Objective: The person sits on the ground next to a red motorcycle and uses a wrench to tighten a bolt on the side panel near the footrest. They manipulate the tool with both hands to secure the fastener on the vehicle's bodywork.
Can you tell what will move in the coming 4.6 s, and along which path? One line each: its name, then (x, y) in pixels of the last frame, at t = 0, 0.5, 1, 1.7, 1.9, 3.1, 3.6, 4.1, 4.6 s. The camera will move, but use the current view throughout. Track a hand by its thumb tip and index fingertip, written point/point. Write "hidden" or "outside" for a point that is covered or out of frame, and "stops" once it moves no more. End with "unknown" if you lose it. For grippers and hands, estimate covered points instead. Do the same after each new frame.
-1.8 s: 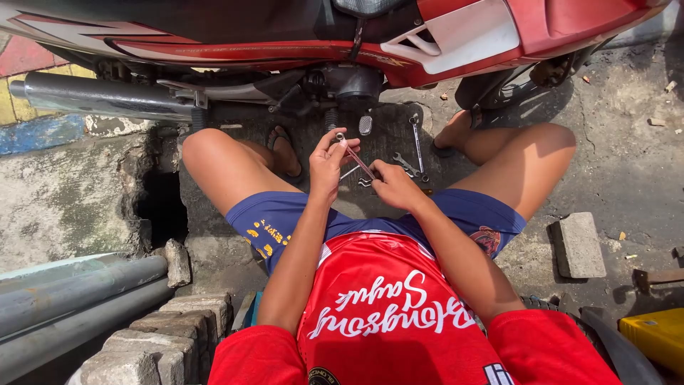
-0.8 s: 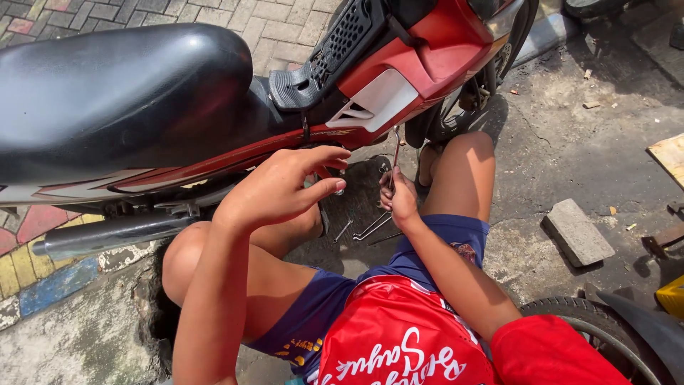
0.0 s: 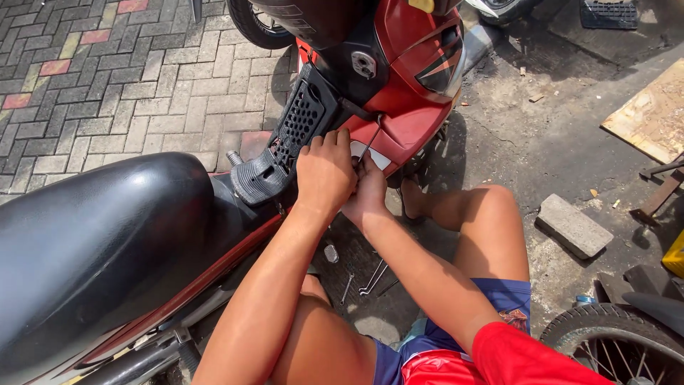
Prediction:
silver offset ring wrench: (368, 150) (357, 140) (359, 143) (360, 145) (361, 146) (363, 133) (366, 139) (364, 144) (368, 140)
left hand: (350, 159)/(343, 134) (351, 144)/(344, 127) (344, 154)/(339, 140) (339, 156)/(333, 143) (337, 158)/(332, 145) (326, 139)/(327, 136) (309, 142)/(314, 137) (309, 145)/(312, 139) (316, 145)/(318, 139)
right hand: (370, 151)/(356, 164) (359, 143)/(345, 149) (360, 148)/(346, 162) (360, 147)/(345, 163) (362, 147)/(347, 163) (372, 129)/(365, 131) (372, 138)/(355, 147) (366, 146)/(347, 158) (375, 134)/(362, 142)

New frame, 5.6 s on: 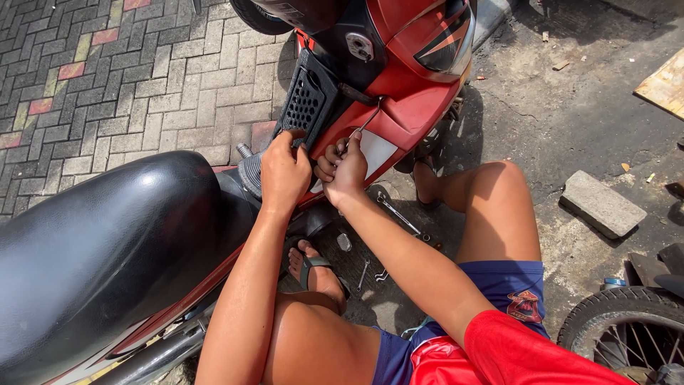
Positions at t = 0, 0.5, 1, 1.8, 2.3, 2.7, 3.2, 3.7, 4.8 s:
silver offset ring wrench: (360, 129) (364, 134) (362, 119) (363, 127) (350, 167) (347, 164) (377, 135) (390, 98) (352, 99)
left hand: (300, 147)/(302, 132) (318, 144)/(326, 136) (317, 142)/(324, 131) (314, 153)/(312, 143) (354, 161)/(357, 155) (352, 149)/(358, 158) (370, 126)/(379, 126) (388, 151)/(387, 142) (377, 190)/(368, 179)
right hand: (363, 132)/(344, 147) (368, 136)/(352, 153) (367, 116)/(351, 126) (368, 132)/(349, 148) (352, 173)/(336, 195) (344, 203)/(343, 178) (372, 157)/(375, 151) (402, 89)/(407, 91) (348, 93)/(350, 96)

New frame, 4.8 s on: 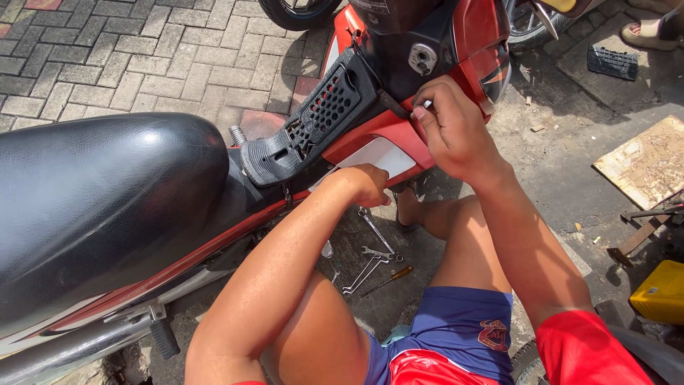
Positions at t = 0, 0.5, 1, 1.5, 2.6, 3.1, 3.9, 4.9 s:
silver offset ring wrench: (421, 109) (413, 122) (378, 149) (393, 150) (411, 105) (387, 120) (388, 146) (432, 120)
left hand: (387, 202)/(377, 191) (392, 194)/(399, 156) (323, 177)/(317, 168) (334, 187)/(323, 182) (340, 191)/(328, 188) (344, 191)/(334, 184) (337, 188)/(331, 182) (339, 192)/(333, 177)
right hand: (420, 103)/(418, 106) (405, 129)/(407, 129) (343, 180)/(343, 165) (372, 174)/(369, 169) (413, 99)/(406, 102) (374, 128)/(373, 128) (361, 158)/(367, 163) (441, 112)/(431, 122)

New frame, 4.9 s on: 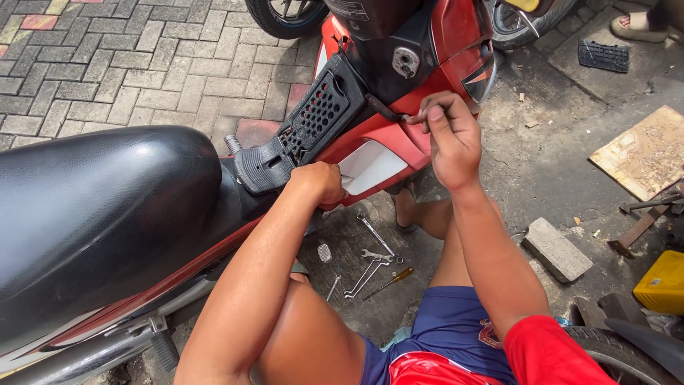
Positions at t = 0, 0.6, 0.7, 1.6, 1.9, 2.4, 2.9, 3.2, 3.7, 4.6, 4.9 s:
silver offset ring wrench: (426, 114) (390, 121) (387, 129) (399, 140) (422, 115) (413, 108) (384, 134) (376, 153) (382, 152) (422, 132) (425, 123)
left hand: (338, 192)/(332, 177) (337, 191)/(330, 177) (333, 186)/(328, 176) (326, 188)/(321, 180) (326, 189)/(320, 181) (325, 188)/(321, 183) (324, 189)/(320, 183) (321, 191)/(315, 186) (328, 191)/(321, 183) stops
right hand: (435, 106)/(425, 117) (375, 120)/(373, 131) (366, 132)/(366, 143) (397, 156)/(388, 159) (428, 96)/(418, 103) (419, 87)/(410, 96) (366, 142)/(365, 148) (340, 187)/(343, 185) (352, 182)/(354, 183) (442, 133)/(433, 139) (447, 117)/(438, 126)

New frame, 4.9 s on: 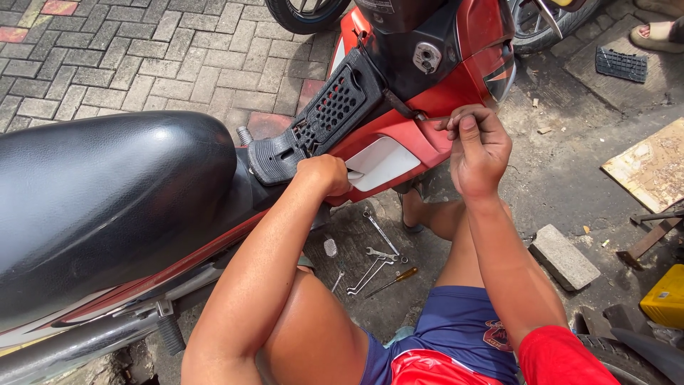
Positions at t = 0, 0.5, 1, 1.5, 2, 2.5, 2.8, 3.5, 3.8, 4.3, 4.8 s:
silver offset ring wrench: (445, 120) (429, 118) (395, 145) (406, 151) (452, 118) (432, 104) (431, 103) (392, 148) (420, 134) (444, 115) (426, 99)
right hand: (468, 115)/(458, 124) (432, 117)/(422, 129) (362, 173)/(365, 175) (375, 184)/(376, 186) (482, 110)/(469, 118) (438, 90)/(429, 91) (433, 94)/(425, 88) (364, 175)/(361, 175) (416, 152)/(407, 157) (466, 108)/(458, 108) (425, 101)/(424, 82)

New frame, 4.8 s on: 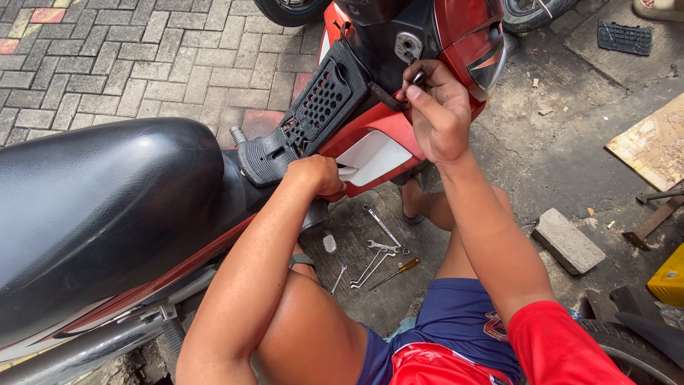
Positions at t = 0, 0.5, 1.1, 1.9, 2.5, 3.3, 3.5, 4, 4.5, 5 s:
silver offset ring wrench: (413, 90) (377, 141) (405, 133) (415, 93) (379, 138) (384, 147) (392, 138) (421, 100) (398, 86) (376, 137)
right hand: (412, 92)/(409, 73) (345, 181)/(343, 174) (390, 161)/(390, 160) (414, 88)/(412, 75) (348, 169)/(342, 170) (353, 179)/(351, 182) (368, 164)/(369, 164) (424, 93)/(427, 87) (396, 85)/(391, 70) (339, 171)/(336, 165)

